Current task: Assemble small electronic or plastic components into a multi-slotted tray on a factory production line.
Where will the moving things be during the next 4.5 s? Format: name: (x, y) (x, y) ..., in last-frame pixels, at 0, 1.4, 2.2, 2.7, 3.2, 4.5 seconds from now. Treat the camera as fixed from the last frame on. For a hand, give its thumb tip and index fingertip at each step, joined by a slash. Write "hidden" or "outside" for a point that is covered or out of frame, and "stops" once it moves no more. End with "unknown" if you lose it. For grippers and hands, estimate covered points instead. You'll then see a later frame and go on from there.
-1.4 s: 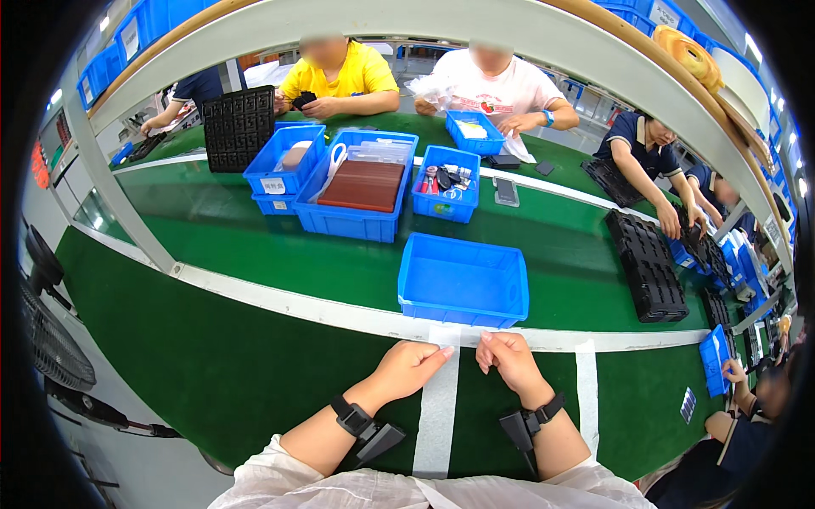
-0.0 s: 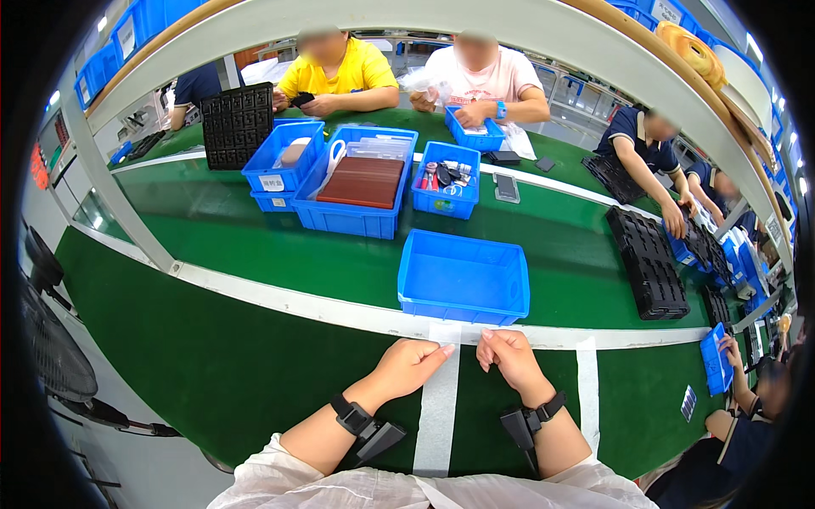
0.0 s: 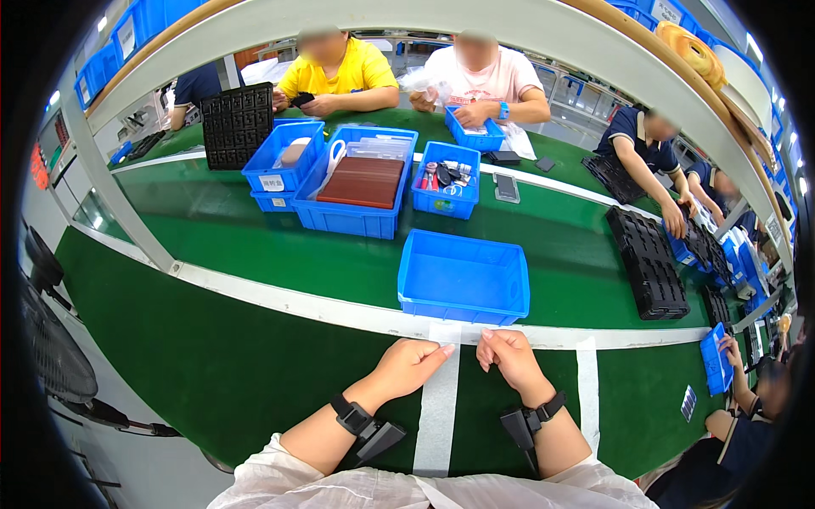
empty blue plastic bin: (463, 277) (415, 270) (330, 248) (327, 255) stops
left hand: (449, 349)/(424, 367) (368, 282)/(350, 276) (275, 248)/(273, 250) (279, 249)/(255, 253) (411, 318)/(422, 333) (433, 337)/(420, 358)
right hand: (485, 329)/(490, 359) (458, 355)/(468, 295) (463, 324)/(462, 299) (480, 306)/(475, 292) (518, 328)/(510, 325) (487, 347)/(480, 350)

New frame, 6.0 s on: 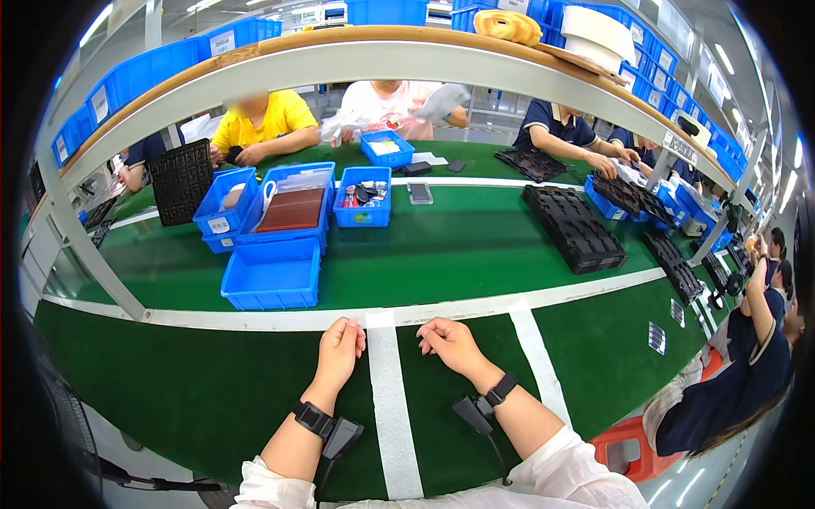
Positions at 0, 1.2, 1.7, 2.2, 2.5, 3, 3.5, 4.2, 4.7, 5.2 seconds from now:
left hand: (353, 319)/(360, 336) (361, 326)/(353, 340) (365, 327)/(353, 341) stops
right hand: (422, 331)/(420, 336) (439, 313)/(440, 323) stops

